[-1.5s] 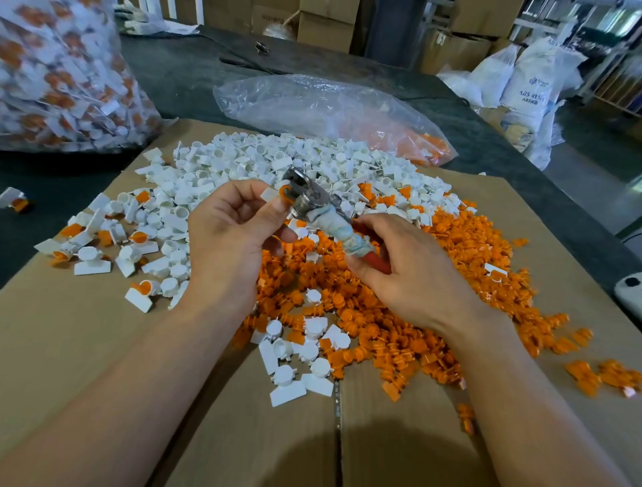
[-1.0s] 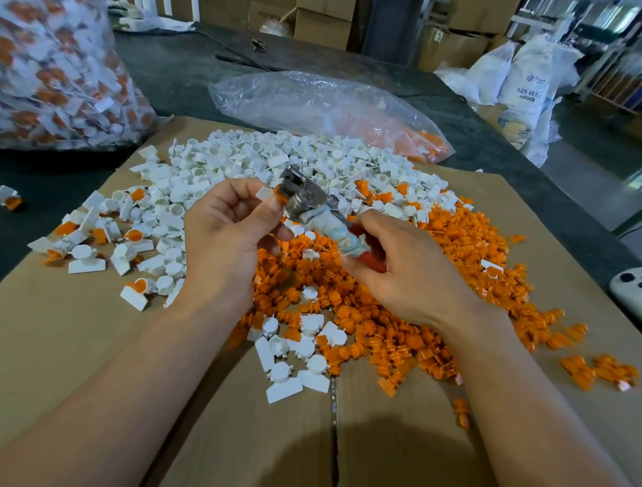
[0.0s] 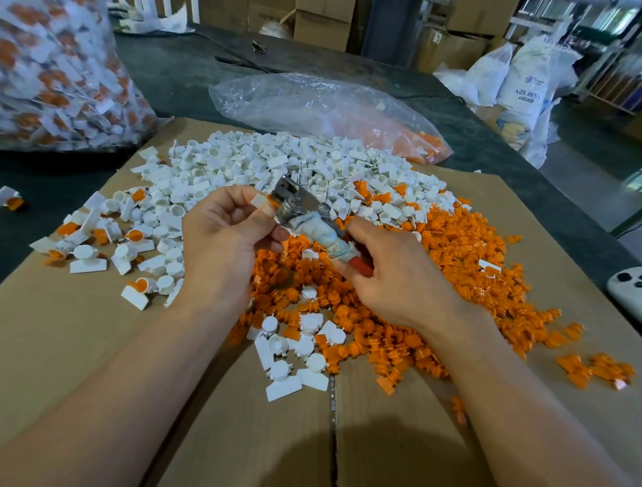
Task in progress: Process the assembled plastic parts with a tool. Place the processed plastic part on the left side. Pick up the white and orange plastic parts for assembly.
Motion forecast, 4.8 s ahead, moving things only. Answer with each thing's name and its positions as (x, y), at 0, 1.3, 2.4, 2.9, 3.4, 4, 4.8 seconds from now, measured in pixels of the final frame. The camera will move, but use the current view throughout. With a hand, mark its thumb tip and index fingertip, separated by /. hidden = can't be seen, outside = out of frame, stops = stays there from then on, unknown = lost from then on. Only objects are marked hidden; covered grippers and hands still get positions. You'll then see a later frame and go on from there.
red-handled pliers with cloth wrap: (320, 228) (352, 207) (395, 229) (391, 233) (382, 211) stops
assembled white and orange plastic part: (266, 202) (257, 188) hidden hidden hidden hidden hidden
white plastic part: (308, 292) (308, 292) (308, 292) (309, 293) (320, 258) (320, 243) (319, 245)
left hand: (273, 207)/(269, 201) (258, 186)/(257, 191) (301, 239)/(302, 236) (312, 296)/(324, 283) (322, 259)/(321, 256) (321, 247)/(320, 243) (328, 261)/(333, 230)
right hand: (323, 262)/(342, 250) (345, 240)/(375, 208) (380, 257)/(417, 220) (376, 261)/(407, 225) (335, 280)/(336, 265) (337, 256)/(333, 253) (333, 244)/(325, 228)

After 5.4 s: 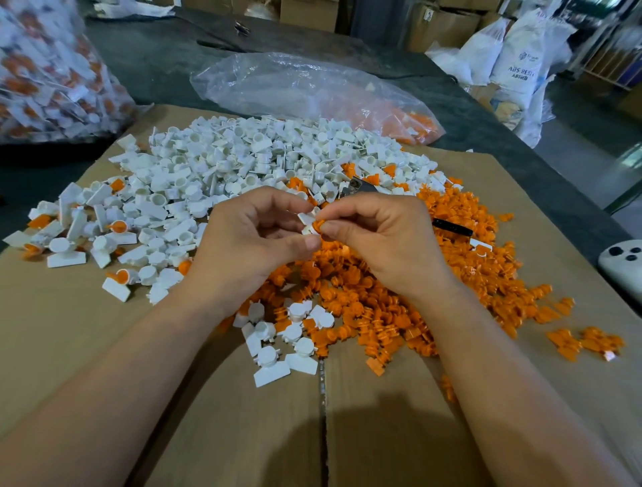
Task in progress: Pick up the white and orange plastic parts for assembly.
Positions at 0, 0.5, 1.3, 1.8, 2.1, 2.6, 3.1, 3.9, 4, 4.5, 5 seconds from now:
white plastic part: (308, 224) (306, 216) (298, 213) (302, 217) (304, 218) (298, 220) (298, 219) (298, 222) stops
left hand: (321, 243)/(315, 210) (314, 238)/(319, 201) (304, 227)/(305, 209) (306, 229)/(308, 215) (309, 234)/(314, 220) (312, 233)/(308, 222) (309, 232)/(307, 226) (310, 231)/(304, 227) stops
right hand: (317, 223)/(313, 206) (308, 223)/(311, 191) (308, 223)/(308, 194) (314, 223)/(314, 191) (313, 227)/(314, 200) (306, 233)/(306, 204) (306, 232)/(301, 206) (306, 237)/(307, 195) (306, 237)/(303, 204) (308, 235)/(304, 208) (308, 235)/(302, 204)

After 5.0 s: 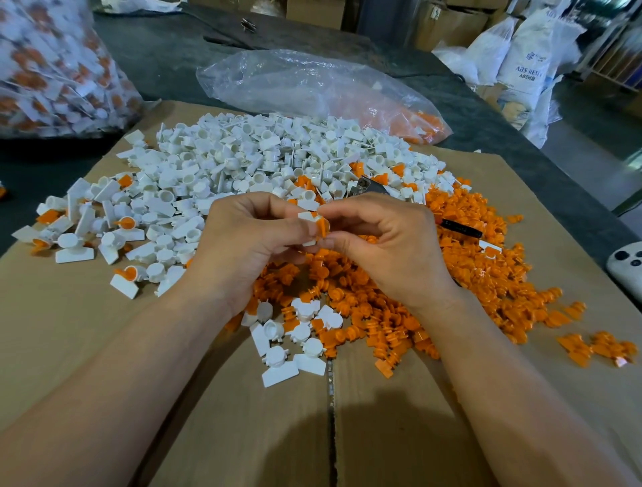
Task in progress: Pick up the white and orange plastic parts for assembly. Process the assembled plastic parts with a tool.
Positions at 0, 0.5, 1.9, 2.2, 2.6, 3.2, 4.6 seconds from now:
red-handled pliers with cloth wrap: (374, 188) (374, 188) (374, 188) (374, 188) (374, 188) (390, 217) (404, 167)
white plastic part: (311, 223) (312, 222) (310, 224) (310, 224) (303, 218) (303, 217) (292, 206)
orange plastic insert: (323, 227) (324, 226) (321, 228) (321, 228) (315, 221) (315, 221) (303, 207)
left hand: (324, 233)/(310, 227) (325, 230)/(315, 227) (318, 232)/(309, 227) (318, 231)/(311, 227) (311, 224)/(302, 222) (312, 224)/(302, 224) (299, 210)/(289, 206)
right hand: (318, 234)/(312, 202) (319, 233)/(316, 197) (318, 234)/(312, 213) (318, 236)/(313, 215) (398, 192)/(409, 171) (374, 244)/(409, 196) (378, 192)/(377, 200)

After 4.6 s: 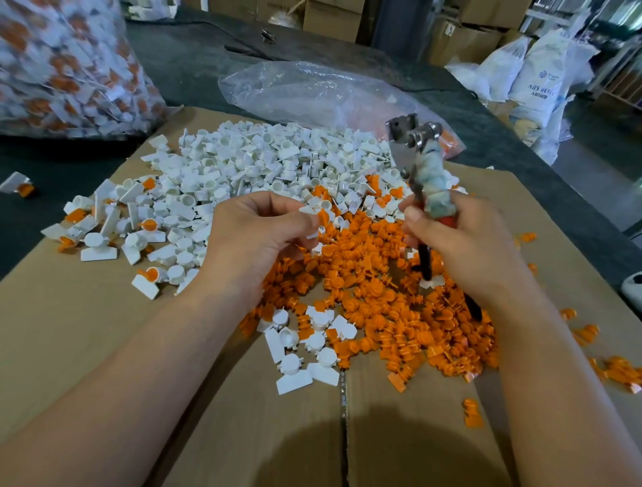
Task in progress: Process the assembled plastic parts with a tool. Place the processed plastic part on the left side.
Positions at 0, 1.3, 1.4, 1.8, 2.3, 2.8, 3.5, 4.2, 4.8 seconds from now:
red-handled pliers with cloth wrap: (429, 186) (357, 222) (355, 223) (352, 225) (344, 228) (354, 215) (382, 223) (375, 236) (373, 237)
white plastic part: (312, 216) (299, 190) (298, 190) (295, 194) (291, 197) (298, 197) (331, 207) (301, 208) (300, 209)
orange plastic insert: (323, 218) (312, 192) (311, 192) (308, 196) (302, 198) (310, 197) (336, 218) (306, 200) (304, 201)
left hand: (318, 220)/(309, 217) (312, 198)/(302, 191) (311, 199)/(301, 192) (309, 202)/(297, 196) (300, 203)/(294, 201) (309, 202)/(300, 194) (330, 213)/(332, 196) (295, 202)/(308, 201) (295, 199)/(305, 202)
right hand: (397, 206)/(395, 214) (341, 252)/(367, 257) (342, 252)/(367, 258) (343, 256)/(363, 257) (348, 258)/(352, 254) (348, 248)/(364, 233) (361, 246)/(392, 210) (355, 260)/(386, 222) (353, 260)/(385, 224)

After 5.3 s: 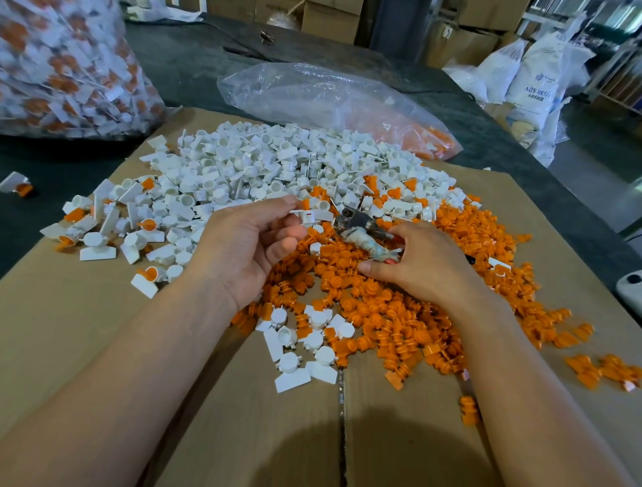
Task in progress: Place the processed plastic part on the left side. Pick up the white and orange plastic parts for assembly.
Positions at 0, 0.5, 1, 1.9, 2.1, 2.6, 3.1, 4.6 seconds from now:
red-handled pliers with cloth wrap: (371, 238) (372, 239) (372, 237) (371, 236) (369, 238) (370, 240) (464, 265) (464, 265)
white plastic part: (300, 210) (291, 208) (217, 163) (135, 211) stops
orange plastic insert: (304, 204) (295, 200) (211, 155) (135, 203) stops
white plastic part: hidden hidden hidden hidden hidden hidden (309, 223) (335, 235)
left hand: (297, 198)/(302, 204) (285, 205)/(295, 206) (220, 161)/(223, 156) (243, 208)/(250, 199) (240, 211)/(238, 207) (246, 209)/(244, 207) (305, 218)/(322, 208) (343, 261)/(340, 228)
right hand: (352, 261)/(381, 229) (352, 263)/(381, 226) (351, 263)/(382, 220) (350, 265)/(382, 222) (350, 263)/(382, 222) (351, 260)/(382, 222) (325, 291)/(317, 265) (344, 239)/(347, 229)

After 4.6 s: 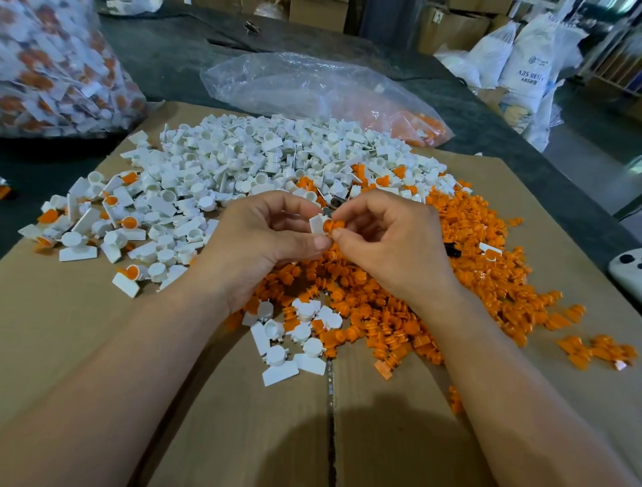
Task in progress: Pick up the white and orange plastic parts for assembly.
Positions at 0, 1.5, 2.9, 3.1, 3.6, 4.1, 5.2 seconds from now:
orange plastic insert: (333, 227) (328, 225) (321, 230) (321, 230) (318, 225) (321, 230) (322, 229)
left hand: (326, 251)/(324, 217) (325, 246)/(322, 220) (319, 231)/(315, 236) (320, 232)/(313, 234) (316, 233)/(305, 230) (317, 237)/(309, 236) (316, 233)/(313, 234)
right hand: (329, 229)/(330, 218) (326, 230)/(323, 197) (313, 243)/(322, 195) (312, 241)/(324, 200) (315, 243)/(316, 208) (314, 237)/(311, 208) (316, 239)/(319, 205)

